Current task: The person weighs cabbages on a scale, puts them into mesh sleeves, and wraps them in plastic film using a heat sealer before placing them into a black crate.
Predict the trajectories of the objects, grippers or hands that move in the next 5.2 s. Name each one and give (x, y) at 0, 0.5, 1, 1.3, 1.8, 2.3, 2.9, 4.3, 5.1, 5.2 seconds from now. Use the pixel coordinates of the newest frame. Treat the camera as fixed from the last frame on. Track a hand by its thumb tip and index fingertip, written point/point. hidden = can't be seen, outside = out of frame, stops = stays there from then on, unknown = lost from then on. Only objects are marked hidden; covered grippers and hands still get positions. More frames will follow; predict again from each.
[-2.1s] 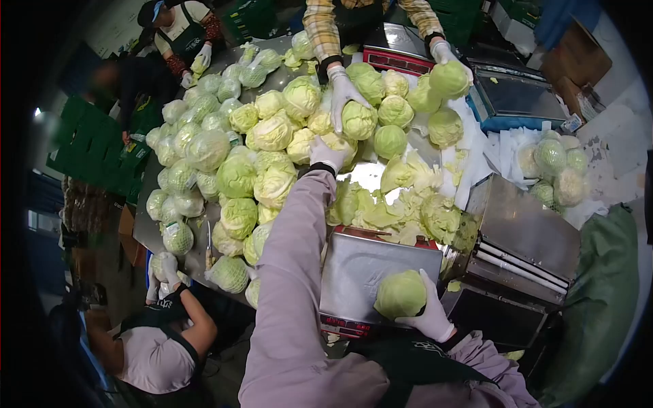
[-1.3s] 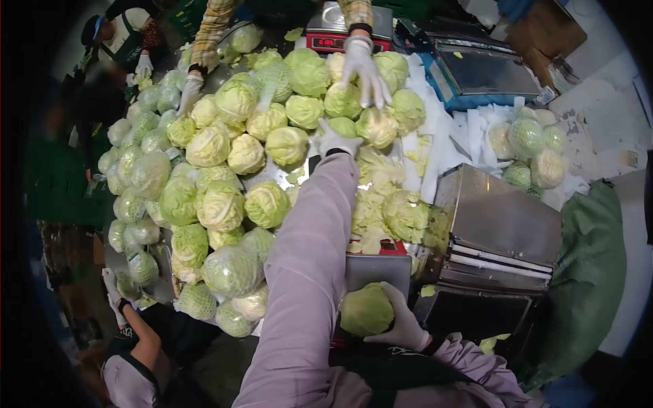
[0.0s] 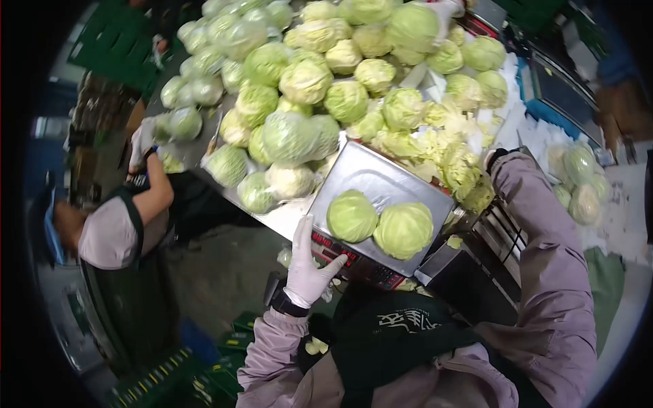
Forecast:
green cabbage: (403, 230) (403, 230) (403, 230) (403, 230) (403, 230) (406, 236) (416, 289) (418, 238) stops
white foam mesh sleeve: hidden (609, 291) (480, 356) (493, 312) (433, 317) (406, 248) (422, 297) (421, 242) stops
white foam mesh sleeve: hidden hidden hidden hidden hidden hidden hidden (555, 118) hidden (551, 325)
left hand: (341, 260)/(310, 219) (402, 308)/(396, 287) (443, 323)/(445, 305) (420, 312)/(421, 311) (405, 304)/(414, 293) (382, 243)/(388, 238) (392, 256)/(415, 252) (379, 250)/(379, 249) (367, 291)/(376, 280) (380, 302)/(386, 279)
right hand: (479, 163)/(475, 157) (599, 214)/(598, 172) (451, 317)/(451, 313) (438, 308)/(430, 289) (441, 310)/(435, 288) (432, 225)/(422, 217) (444, 270)/(430, 262) (571, 131)/(571, 127) (616, 225)/(618, 195) (533, 263)/(527, 242)

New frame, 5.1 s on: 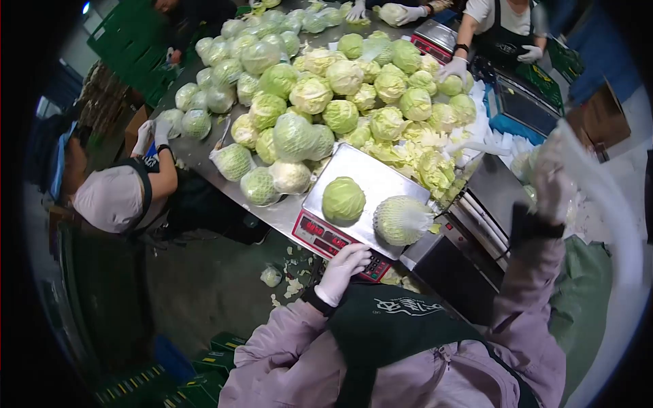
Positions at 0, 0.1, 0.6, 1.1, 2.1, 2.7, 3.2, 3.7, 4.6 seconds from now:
green cabbage: (401, 220) (401, 220) (401, 220) (401, 220) (401, 220) (401, 220) (405, 219) (399, 193) (536, 205)
small green cabbage: (343, 200) (343, 200) (343, 200) (343, 200) (317, 252) (394, 264) (478, 290) (523, 273) (533, 237)
white foam mesh sleeve: (406, 220) (406, 220) (406, 220) (406, 220) (406, 220) (406, 220) (408, 220) (397, 186) (540, 205)
white foam mesh sleeve: (617, 219) (533, 250) (450, 257) (358, 277) (316, 261) (400, 267) (475, 287) (525, 274) (531, 237)
left hand: (360, 253)/(367, 246) (373, 253)/(377, 236) (366, 255)/(374, 248) (354, 272)/(373, 266) (294, 225)/(330, 227) (377, 233)/(406, 229) (400, 230)/(404, 183) (408, 194)/(405, 173) (541, 218)/(548, 190)
right hand: (563, 159)/(556, 136) (497, 198)/(488, 182) (407, 239)/(396, 234) (388, 229)/(373, 222) (345, 238)/(354, 242) (454, 253)/(429, 239) (457, 289)/(477, 269) (537, 278)/(532, 258) (545, 228)/(548, 223)

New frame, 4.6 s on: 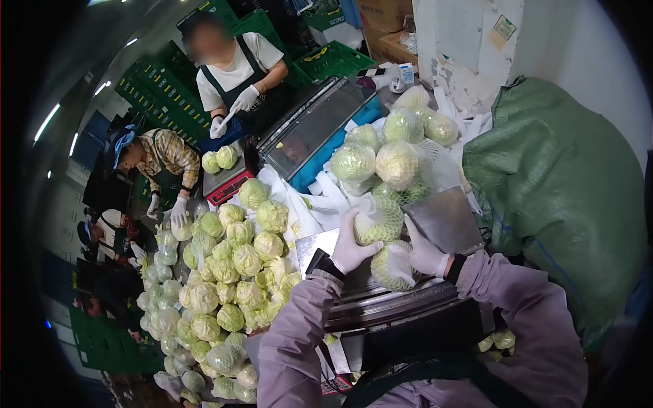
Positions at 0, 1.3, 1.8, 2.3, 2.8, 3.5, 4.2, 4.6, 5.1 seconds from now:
green cabbage: (377, 220) (378, 224) (378, 224) (378, 224) (378, 224) (373, 242) (382, 211) (382, 207) (407, 325)
small green cabbage: (395, 265) (390, 270) (390, 270) (390, 270) (390, 270) (389, 262) (383, 256) (386, 250) (395, 371)
white foam mesh sleeve: (377, 218) (375, 223) (375, 223) (375, 223) (375, 223) (370, 241) (380, 211) (380, 207) (404, 329)
white foam mesh sleeve: (395, 265) (390, 270) (390, 270) (390, 270) (390, 270) (389, 262) (383, 256) (386, 250) (395, 371)
clear plastic film sheet: hidden hidden (395, 300) (391, 367) (386, 257) (385, 255) (387, 234) (384, 233) (398, 347)
left hand: (380, 244)/(359, 208) (354, 252)/(342, 235) (351, 316)/(365, 309) (332, 383)/(331, 372) (351, 262)/(354, 238) (373, 289)/(364, 243) (336, 244)/(334, 211) (376, 261)/(371, 215) (364, 349)/(397, 351)
right hand: (391, 250)/(407, 216) (409, 227)/(418, 204) (455, 289)/(442, 292) (464, 360)/(464, 363) (412, 229)/(395, 207) (396, 228)/(380, 232) (426, 242)/(413, 205) (405, 228)/(391, 204) (427, 343)/(412, 334)

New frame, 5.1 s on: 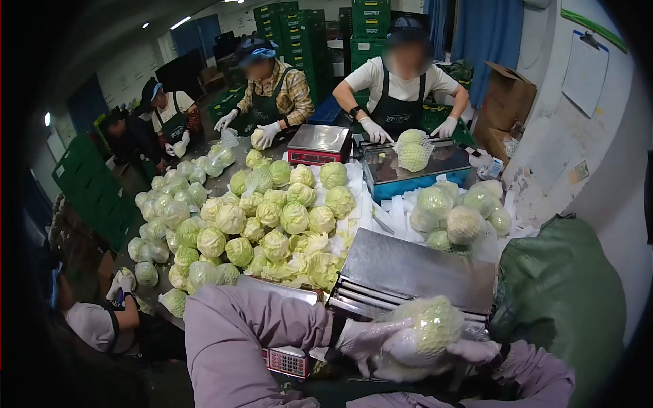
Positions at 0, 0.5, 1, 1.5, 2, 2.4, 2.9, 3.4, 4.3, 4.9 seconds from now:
green cabbage: (433, 324) (378, 346) (369, 352) (393, 357) outside (334, 405) (369, 406) (467, 258) (460, 226) (455, 224)
small green cabbage: (406, 357) (366, 388) (354, 389) (376, 393) outside outside outside (499, 286) hidden hidden
white foam mesh sleeve: (433, 324) (377, 346) (369, 352) (393, 357) outside (334, 405) (369, 406) (467, 258) (460, 226) (455, 224)
white foam mesh sleeve: (406, 357) (366, 388) (353, 388) (376, 393) outside outside outside (499, 286) hidden hidden
clear plastic film sheet: (418, 339) (388, 358) (373, 369) (392, 376) outside outside outside (473, 267) (460, 226) (455, 224)
left hand: (408, 319)/(413, 343) (320, 353)/(338, 380) (290, 339)/(298, 353) (375, 373)/(385, 378) outside (368, 401)/(367, 400) outside/(380, 380) (347, 349)/(349, 337) (312, 353)/(310, 345) (218, 301)/(221, 294)
right hand: (441, 345)/(425, 339) (430, 378)/(414, 383) (454, 377)/(443, 383) (415, 394)/(406, 399) outside (358, 369)/(361, 371) (384, 388)/(369, 395) (483, 272)/(485, 234) (430, 240)/(430, 216) (248, 259)/(255, 236)

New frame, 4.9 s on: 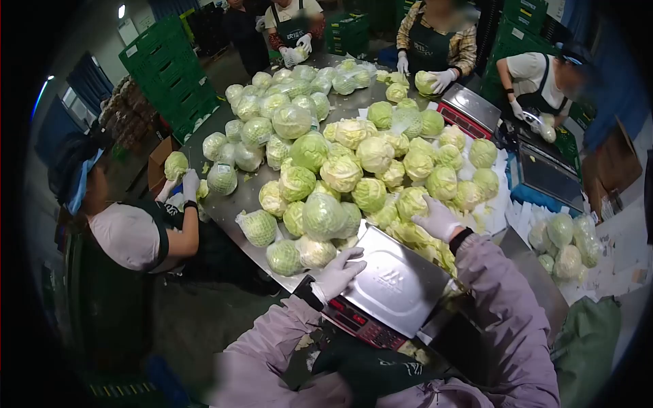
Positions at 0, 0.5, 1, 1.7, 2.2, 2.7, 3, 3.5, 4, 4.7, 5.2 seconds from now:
pale green cabbage: (413, 203) (418, 202) (395, 267) (377, 270) (377, 270) (387, 268) (400, 284) (404, 296) stops
round green cabbage: (296, 183) (296, 183) (296, 183) (300, 181) (301, 179) (285, 185) (322, 221) (378, 263) (369, 272) stops
left hand: (363, 265)/(361, 252) (340, 233)/(345, 223) (383, 275)/(380, 237) (307, 198)/(286, 169) (306, 190)/(288, 162) (268, 181)/(281, 175) (292, 206)/(326, 209) (349, 254)/(369, 247) (359, 294)/(355, 257) (343, 297)/(332, 264) (332, 304)/(317, 286)
right hand: (413, 220)/(425, 195) (409, 209)/(423, 183) (376, 280)/(417, 247) (397, 303)/(429, 276) (385, 305)/(413, 276) (376, 281)/(405, 255) (389, 300)/(415, 267) (381, 283)/(414, 252) (377, 288)/(381, 249) (529, 224)/(526, 221) (501, 225)/(498, 225)

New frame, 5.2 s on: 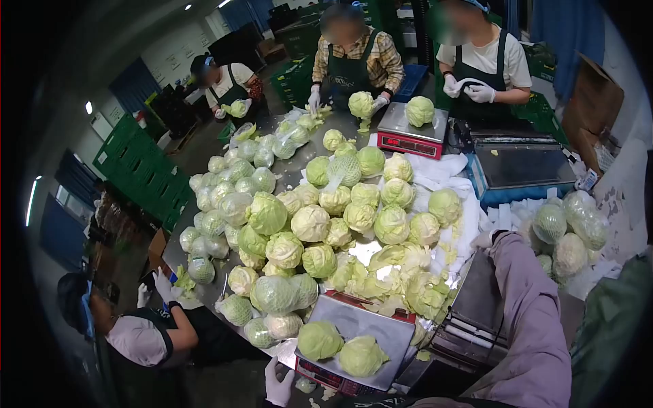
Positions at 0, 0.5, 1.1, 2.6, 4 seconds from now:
white foam mesh sleeve: hidden (526, 238) outside outside outside
left hand: (291, 372)/(277, 358) (294, 385)/(283, 368) outside outside/(347, 393) outside
right hand: (473, 246)/(473, 244) (526, 272)/(531, 235) outside/(374, 406) outside/(342, 406) (381, 402)/(382, 404)

